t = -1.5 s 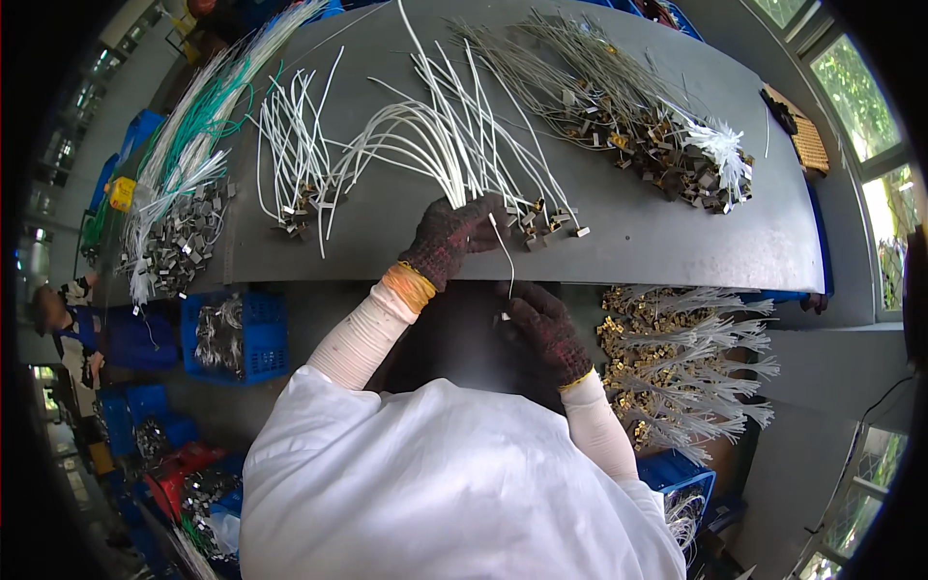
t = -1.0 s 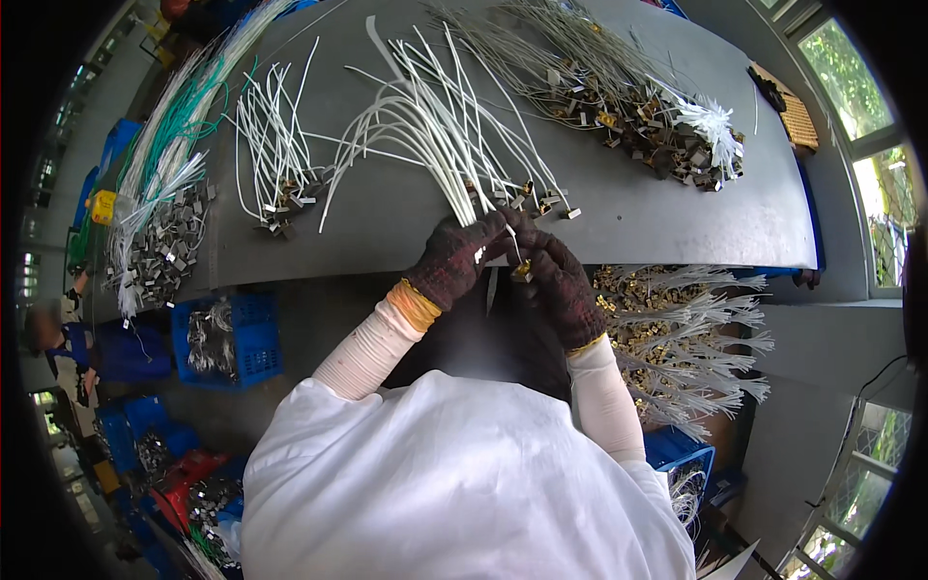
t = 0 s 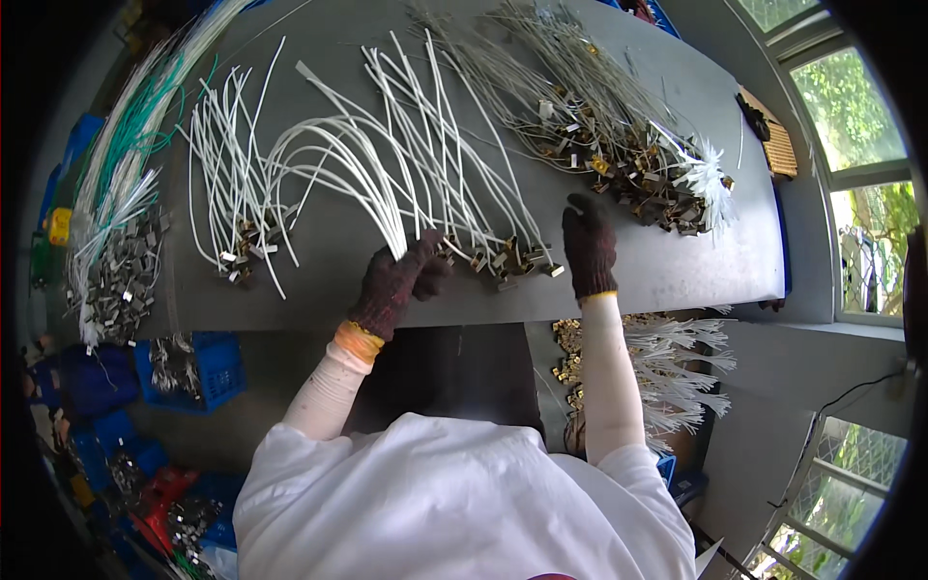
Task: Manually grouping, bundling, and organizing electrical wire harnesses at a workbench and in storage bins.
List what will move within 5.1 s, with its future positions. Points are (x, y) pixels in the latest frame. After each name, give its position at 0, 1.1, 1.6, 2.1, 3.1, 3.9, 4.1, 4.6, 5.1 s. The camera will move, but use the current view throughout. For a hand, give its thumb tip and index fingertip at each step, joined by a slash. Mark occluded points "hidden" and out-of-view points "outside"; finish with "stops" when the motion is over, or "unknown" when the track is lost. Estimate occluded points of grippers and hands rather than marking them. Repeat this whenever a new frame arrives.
bunch of white sleeving tubes: (362, 177) (431, 178) (386, 125) (375, 120) (396, 156) (438, 226) (431, 222) (368, 161) (432, 207)
wire with metal terminal: hidden (542, 240) (543, 308) (549, 322) (541, 323) (466, 217) (488, 192) hidden hidden
left hand: (427, 241)/(439, 244) (550, 253)/(557, 238) (474, 142)/(486, 136) (464, 134)/(478, 127) (491, 195)/(508, 189) (503, 332)/(534, 323) (507, 324)/(516, 302) (409, 237)/(414, 241) (506, 282)/(521, 264)
right hand: (570, 210)/(578, 195) (550, 365)/(553, 340) (562, 435)/(557, 424) (569, 459)/(566, 445) (556, 441)/(550, 423) (496, 353)/(495, 331) (491, 343)/(489, 305) (576, 211)/(589, 195) (584, 237)/(593, 225)

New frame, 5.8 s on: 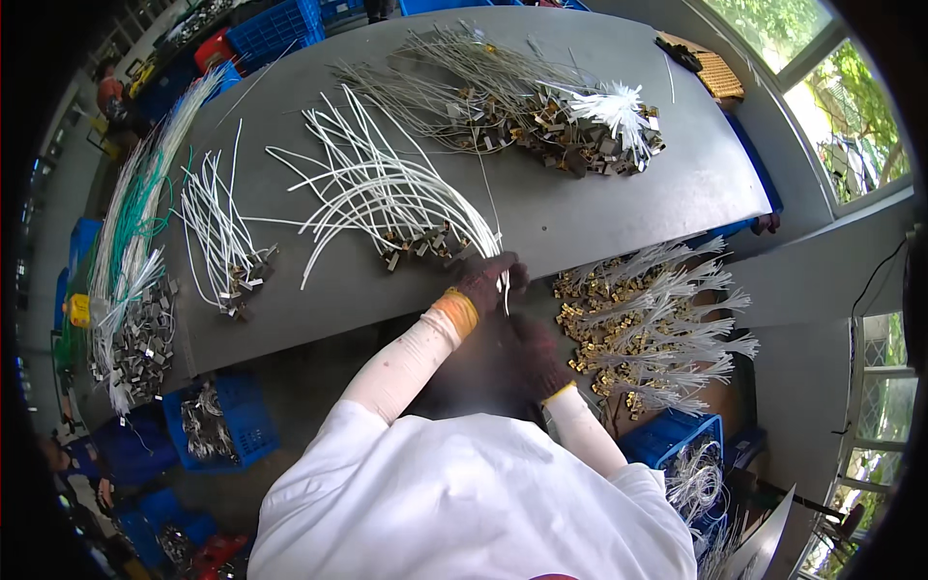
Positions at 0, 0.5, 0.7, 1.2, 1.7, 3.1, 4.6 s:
bunch of white sleeving tubes: (428, 191) (360, 153) (339, 153) (341, 153) (375, 187) (321, 190) (363, 201)
wire with metal terminal: (497, 232) (514, 295) (505, 291) (504, 291) (460, 261) hidden hidden
left hand: (516, 264)/(518, 263) (436, 157)/(448, 154) (418, 153)/(430, 148) (419, 156)/(435, 152) (451, 242)/(471, 237) (381, 225)/(396, 229) (430, 237)/(450, 235)
right hand: (507, 327)/(513, 317) (570, 433)/(566, 430) (576, 436)/(570, 433) (578, 441)/(574, 438) (525, 378)/(518, 370) (517, 154)/(511, 139) (539, 166)/(544, 141)

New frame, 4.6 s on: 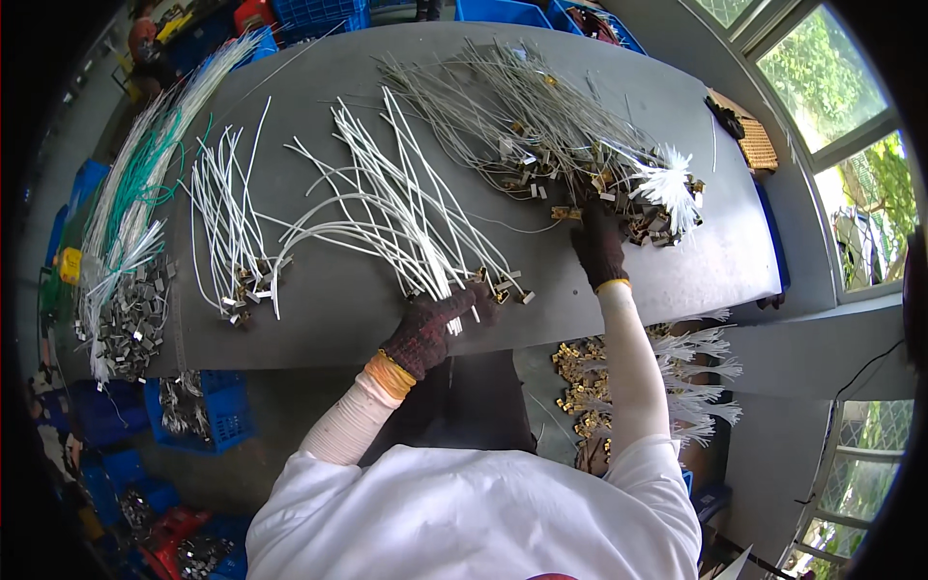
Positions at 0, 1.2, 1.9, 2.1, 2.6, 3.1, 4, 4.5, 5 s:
bunch of white sleeving tubes: (399, 239) (413, 191) (380, 190) (383, 191) (405, 236) (387, 265) (400, 228) (456, 232) (371, 178)
wire with metal terminal: hidden (541, 365) (527, 367) (525, 367) (506, 337) (424, 239) hidden hidden hidden
wire with metal terminal: (515, 229) (515, 229) (515, 229) (515, 229) (515, 229) (515, 229) (526, 233) (541, 307) (519, 360)
left hand: (468, 294)/(486, 292) (504, 219)/(516, 221) (473, 228)/(482, 224) (470, 233)/(475, 228) (480, 292)/(492, 288) (463, 343)/(478, 317) (437, 288)/(459, 281) (528, 272)/(544, 270) (458, 194)/(477, 196)
right hand: (579, 221)/(589, 196) (570, 494)/(562, 494) (575, 497)/(567, 496) (576, 490)/(569, 490) (554, 455)/(547, 446) (479, 364)/(479, 326) (583, 284)/(587, 282) (571, 406)/(563, 402) (564, 470)/(561, 479)

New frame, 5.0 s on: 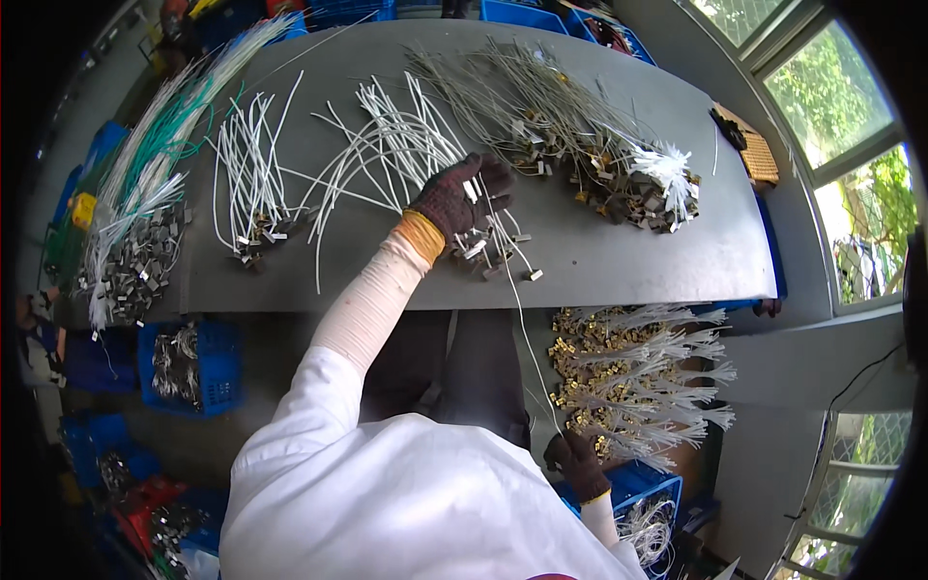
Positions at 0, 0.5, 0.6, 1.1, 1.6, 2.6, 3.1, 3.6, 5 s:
bunch of white sleeving tubes: (399, 133) (393, 135) (395, 134) (398, 155) (408, 185) (403, 188) (391, 222) (387, 193) (410, 180)
wire with metal terminal: (519, 307) (516, 304) (515, 304) (456, 237) (468, 250) (451, 250) (418, 225) (422, 196) hidden
left hand: (475, 155)/(491, 159) (463, 155)/(479, 156) (464, 156)/(482, 158) (441, 192)/(478, 195) (475, 259)/(483, 244) (449, 237)/(464, 240) (453, 281)/(463, 272) (445, 251)/(463, 244) (437, 287)/(458, 264)
right hand: (557, 441)/(553, 452) (557, 458)/(562, 455) (555, 451)/(558, 451) (498, 352)/(504, 331) (490, 372)/(494, 348) (470, 350)/(469, 312) (466, 315)/(482, 277) (476, 312)/(473, 277) (434, 241)/(421, 233)

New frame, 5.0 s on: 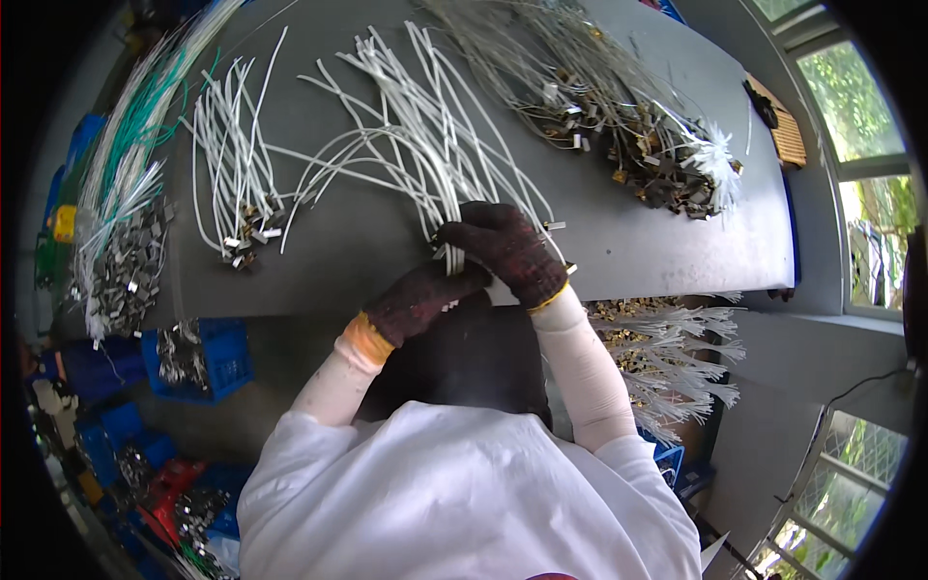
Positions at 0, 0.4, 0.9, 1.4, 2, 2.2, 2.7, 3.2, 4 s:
bunch of white sleeving tubes: (428, 167) (343, 131) (456, 151) (486, 155) (439, 95) (422, 85) (421, 88) (429, 99) (458, 185)
wire with metal terminal: hidden hidden (555, 180) (548, 198) (563, 297) (561, 296) (560, 297) (555, 299) (489, 157)
left hand: (465, 299)/(489, 272) (393, 186)/(425, 201) (516, 242)/(526, 242) (565, 243)/(566, 246) (522, 147)/(529, 145) (509, 131)/(520, 128) (502, 133)/(514, 131) (512, 155)/(524, 154) (513, 277)/(528, 261)
right hand: (460, 242)/(443, 231) (594, 148)/(593, 133) (591, 200)/(596, 177) (554, 291)/(551, 291) (588, 436)/(581, 434) (584, 450)/(576, 443) (586, 442)/(579, 437) (578, 427)/(573, 423) (513, 313)/(540, 259)

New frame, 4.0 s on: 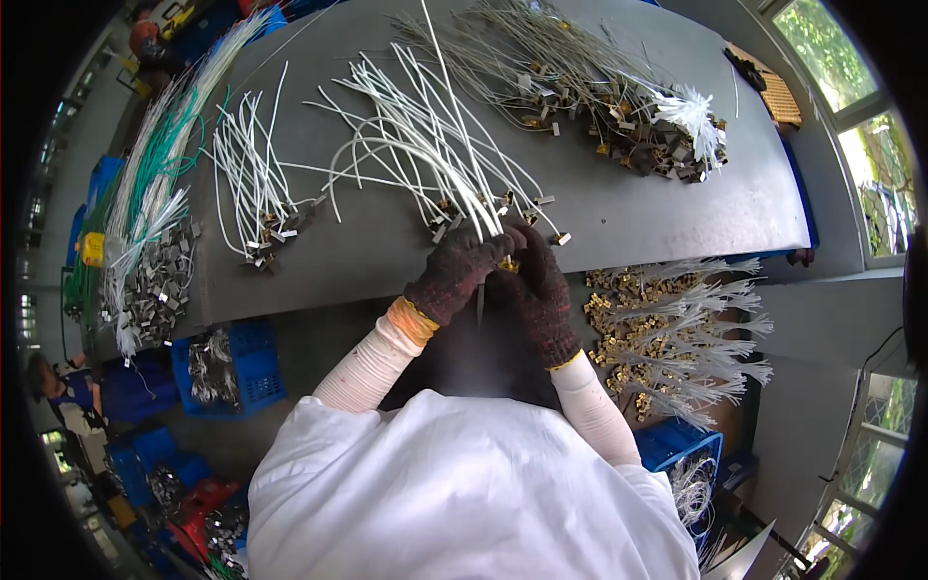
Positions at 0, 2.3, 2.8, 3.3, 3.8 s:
bunch of white sleeving tubes: (442, 167) (353, 24) (458, 133) (470, 81) (475, 83)
wire with metal terminal: hidden (499, 91) (500, 154) (559, 285) (569, 293)
left hand: (503, 244)/(516, 228) (383, 75)/(388, 68) (524, 211)/(524, 221) (514, 156)/(521, 157) (522, 152)/(532, 153)
right hand: (503, 274)/(524, 221) (553, 140)/(556, 127) (526, 231)/(525, 230) (590, 426)/(588, 424) (591, 445)/(589, 440)

